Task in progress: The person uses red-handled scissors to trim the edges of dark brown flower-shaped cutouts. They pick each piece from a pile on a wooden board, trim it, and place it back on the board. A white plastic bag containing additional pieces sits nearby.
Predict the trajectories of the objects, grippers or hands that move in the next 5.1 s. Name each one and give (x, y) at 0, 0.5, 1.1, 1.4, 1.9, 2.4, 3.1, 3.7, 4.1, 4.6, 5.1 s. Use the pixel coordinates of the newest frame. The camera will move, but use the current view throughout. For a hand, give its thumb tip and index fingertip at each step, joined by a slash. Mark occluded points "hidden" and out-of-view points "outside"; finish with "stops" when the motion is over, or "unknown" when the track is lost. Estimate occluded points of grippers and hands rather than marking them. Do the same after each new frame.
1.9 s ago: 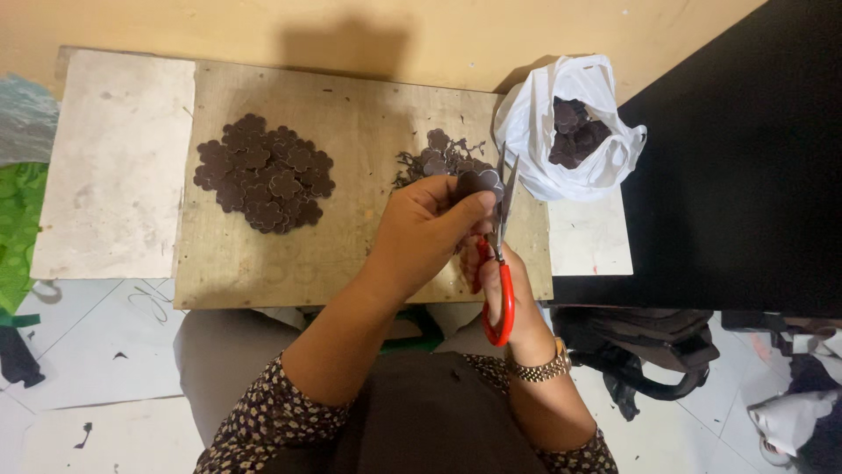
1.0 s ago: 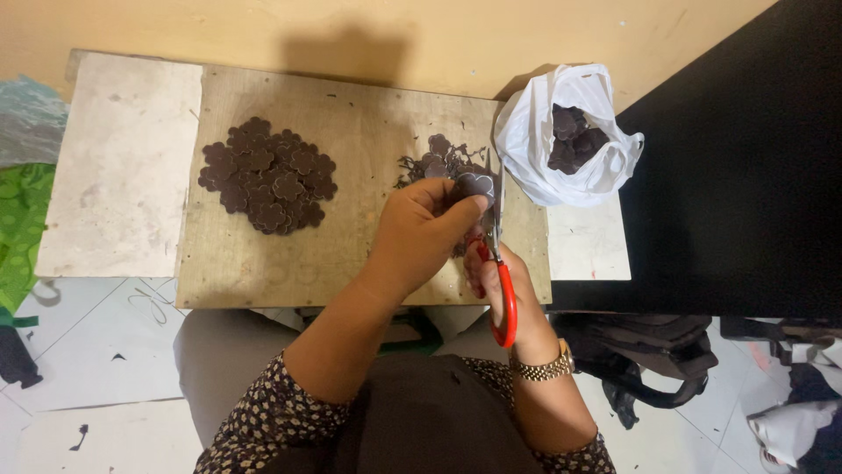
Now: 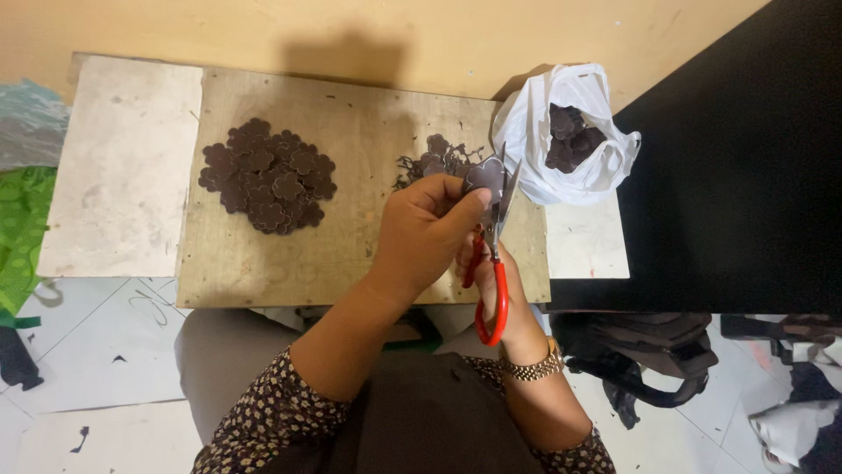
dark brown flower-shaped cutout: (485, 180) (483, 177) (471, 186) (469, 190) (470, 189) (478, 191) (485, 198) (475, 192) (488, 204) (484, 212) (481, 208)
left hand: (482, 195)/(477, 210) (480, 191)/(476, 208) (466, 195)/(463, 207) (465, 200)/(461, 206) (467, 200)/(459, 211) (473, 203)/(467, 212) (480, 211)/(478, 205) (473, 198)/(473, 196) (486, 208)/(485, 205) (482, 205)/(485, 208) (480, 203)/(479, 202)
right hand: (484, 263)/(462, 252) (493, 257)/(466, 263) (479, 265)/(465, 267) (480, 270)/(460, 264) (486, 267)/(467, 274) (491, 274)/(458, 266) (494, 272)/(453, 250) (489, 274)/(450, 236) (496, 264)/(457, 243) (512, 276)/(462, 270) (503, 265)/(465, 268)

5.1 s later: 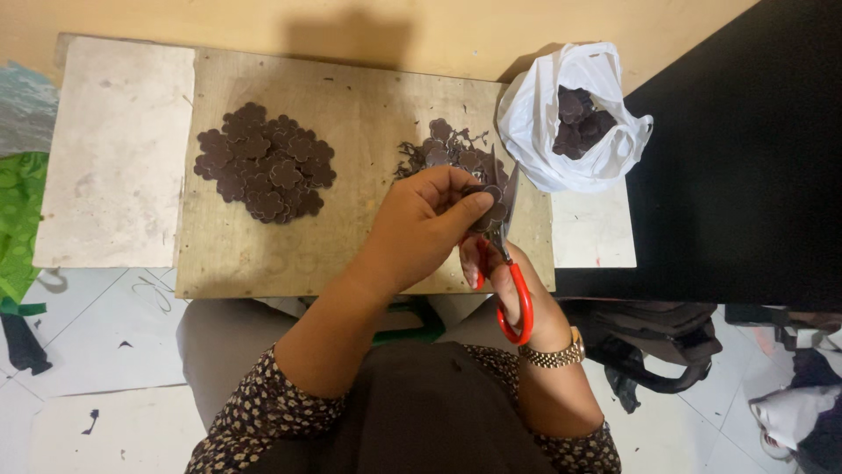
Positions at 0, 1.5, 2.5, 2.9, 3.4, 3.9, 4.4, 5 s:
red-handled scissors: (503, 249) (491, 239) (484, 245) stops
dark brown flower-shaped cutout: (485, 204) (469, 186) (459, 195) (454, 190) (452, 188) (453, 188) (447, 181) (469, 181)
left hand: (484, 199)/(483, 198) (469, 186)/(468, 183) (462, 194)/(464, 191) (460, 192)/(461, 190) (460, 189)/(459, 188) (460, 191)/(458, 195) (456, 191)/(461, 181) (470, 188)/(470, 177)
right hand: (508, 268)/(468, 267) (483, 246)/(467, 263) (484, 257)/(466, 271) (481, 259)/(454, 257) (478, 257)/(454, 249) (479, 261)/(450, 247) (471, 251)/(460, 258) (471, 266)/(448, 265)

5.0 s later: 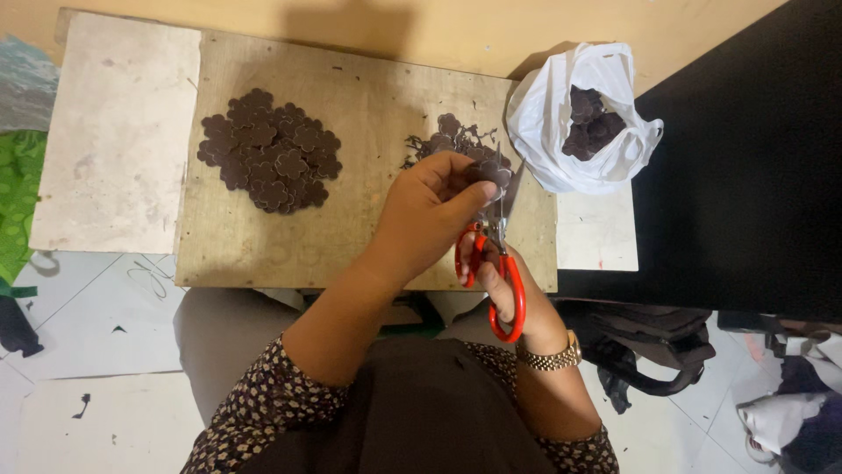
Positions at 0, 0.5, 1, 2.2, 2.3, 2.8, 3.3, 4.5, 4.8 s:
dark brown flower-shaped cutout: (489, 180) (488, 179) (483, 180) (481, 194) (480, 193) (480, 192) (490, 202) stops
left hand: (490, 188)/(490, 176) (490, 190)/(485, 180) (486, 188)/(481, 180) (481, 204)/(476, 193) (481, 202)/(476, 192) (482, 201)/(475, 195) (491, 213)/(482, 212) (499, 203)/(494, 204) (499, 202)/(494, 204)
right hand: (489, 267)/(462, 264) (493, 260)/(459, 250) (497, 258)/(470, 263) (489, 276)/(467, 260) (492, 276)/(467, 260) (490, 273)/(463, 258) (499, 281)/(459, 256) (503, 282)/(460, 241) (505, 266)/(462, 255)

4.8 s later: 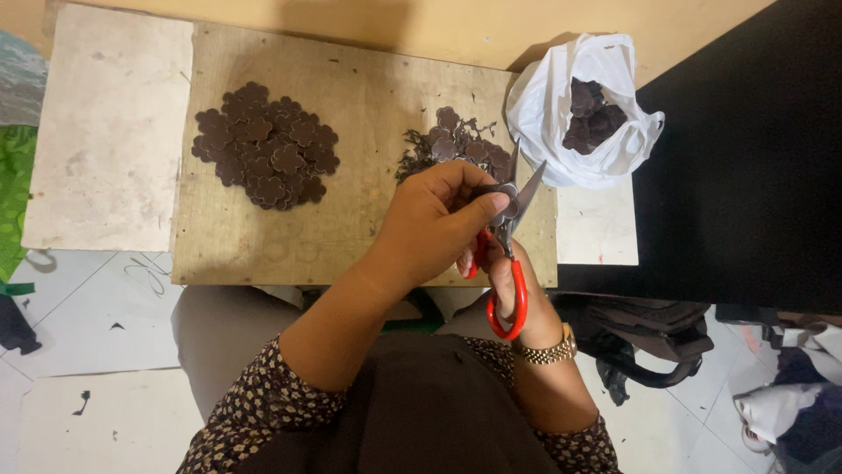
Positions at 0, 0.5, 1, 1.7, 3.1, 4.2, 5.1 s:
red-handled scissors: (507, 242) (505, 241) (503, 244) (497, 241) (493, 245) stops
dark brown flower-shaped cutout: (497, 199) (499, 196) (488, 194) (483, 193) (464, 187) (458, 173) (475, 179)
left hand: (501, 200)/(495, 201) (503, 194)/(493, 194) (488, 192)/(488, 186) (485, 187)/(481, 190) (475, 189)/(470, 191) (467, 180)/(463, 181) (475, 190)/(471, 196)
right hand: (508, 266)/(462, 253) (506, 256)/(470, 251) (506, 266)/(470, 262) (495, 253)/(463, 255) (482, 257)/(471, 267) (469, 253)/(466, 266) (483, 273)/(469, 270)

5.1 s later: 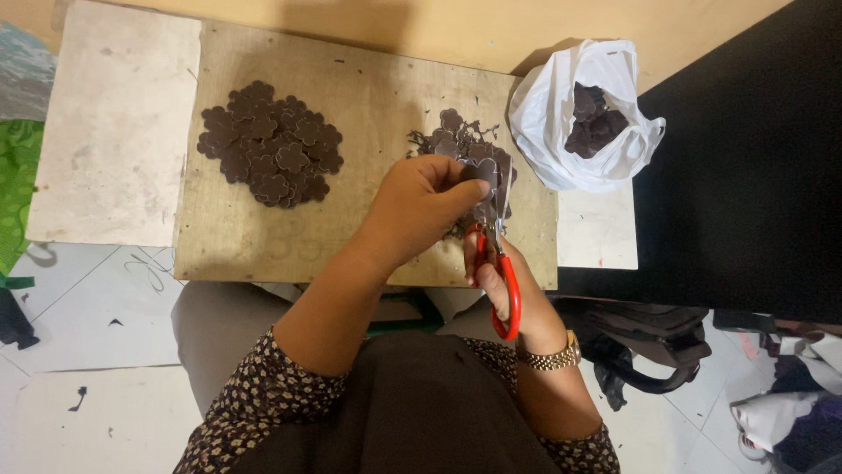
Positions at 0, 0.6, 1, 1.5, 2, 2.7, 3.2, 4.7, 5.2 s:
red-handled scissors: (496, 245) (494, 242) (494, 242) (499, 251) (500, 251) (507, 251) (513, 252) (558, 242) (549, 230)
dark brown flower-shaped cutout: (480, 178) (480, 178) (479, 178) (480, 184) (480, 184) (500, 179) (507, 183) (562, 164) (553, 171)
left hand: (480, 188)/(476, 195) (485, 188)/(479, 196) (485, 188)/(478, 199) (484, 195)/(481, 201) (485, 193)/(477, 199) (499, 192)/(493, 199) (505, 195)/(500, 203) (560, 181)/(554, 183) (549, 180)/(548, 181)
right hand: (487, 269)/(472, 268) (483, 264)/(471, 262) (486, 259)/(467, 263) (495, 266)/(477, 272) (497, 266)/(480, 274) (502, 260)/(481, 269) (514, 267)/(487, 272) (570, 279)/(496, 217) (540, 264)/(490, 220)

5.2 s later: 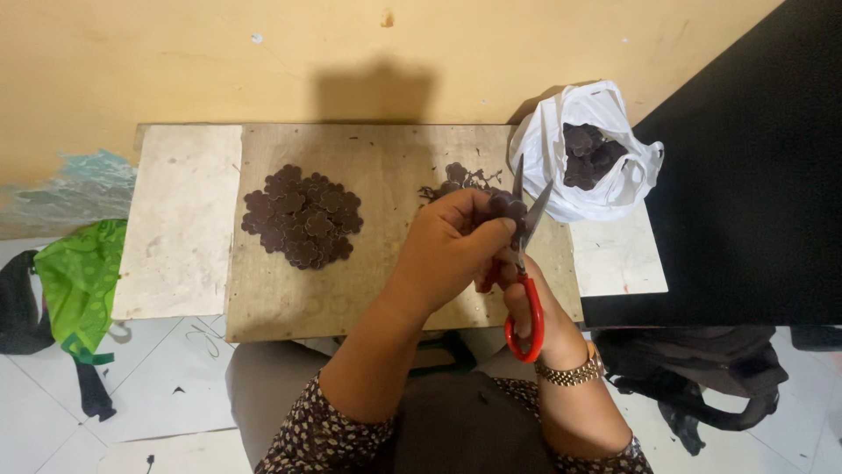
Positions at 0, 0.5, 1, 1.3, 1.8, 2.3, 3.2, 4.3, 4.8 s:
red-handled scissors: (520, 263) (524, 264) (521, 262) (518, 258) (519, 264) (514, 271) (504, 276) (497, 270) (499, 269)
dark brown flower-shaped cutout: (508, 215) (510, 213) (506, 215) (505, 212) (499, 212) (493, 209) (482, 220) (476, 212) (476, 207)
left hand: (505, 222)/(507, 223) (510, 222)/(512, 221) (507, 219)/(509, 220) (505, 216)/(505, 218) (502, 217)/(502, 212) (491, 213)/(493, 217) (483, 224)/(479, 230) (478, 227)/(475, 237) (481, 220)/(480, 228)
right hand: (509, 294)/(474, 260) (519, 289)/(480, 257) (514, 283)/(481, 262) (514, 268)/(487, 274) (514, 273)/(490, 283) (506, 283)/(479, 272) (497, 291)/(480, 293) (494, 282)/(464, 275) (493, 277)/(470, 280)

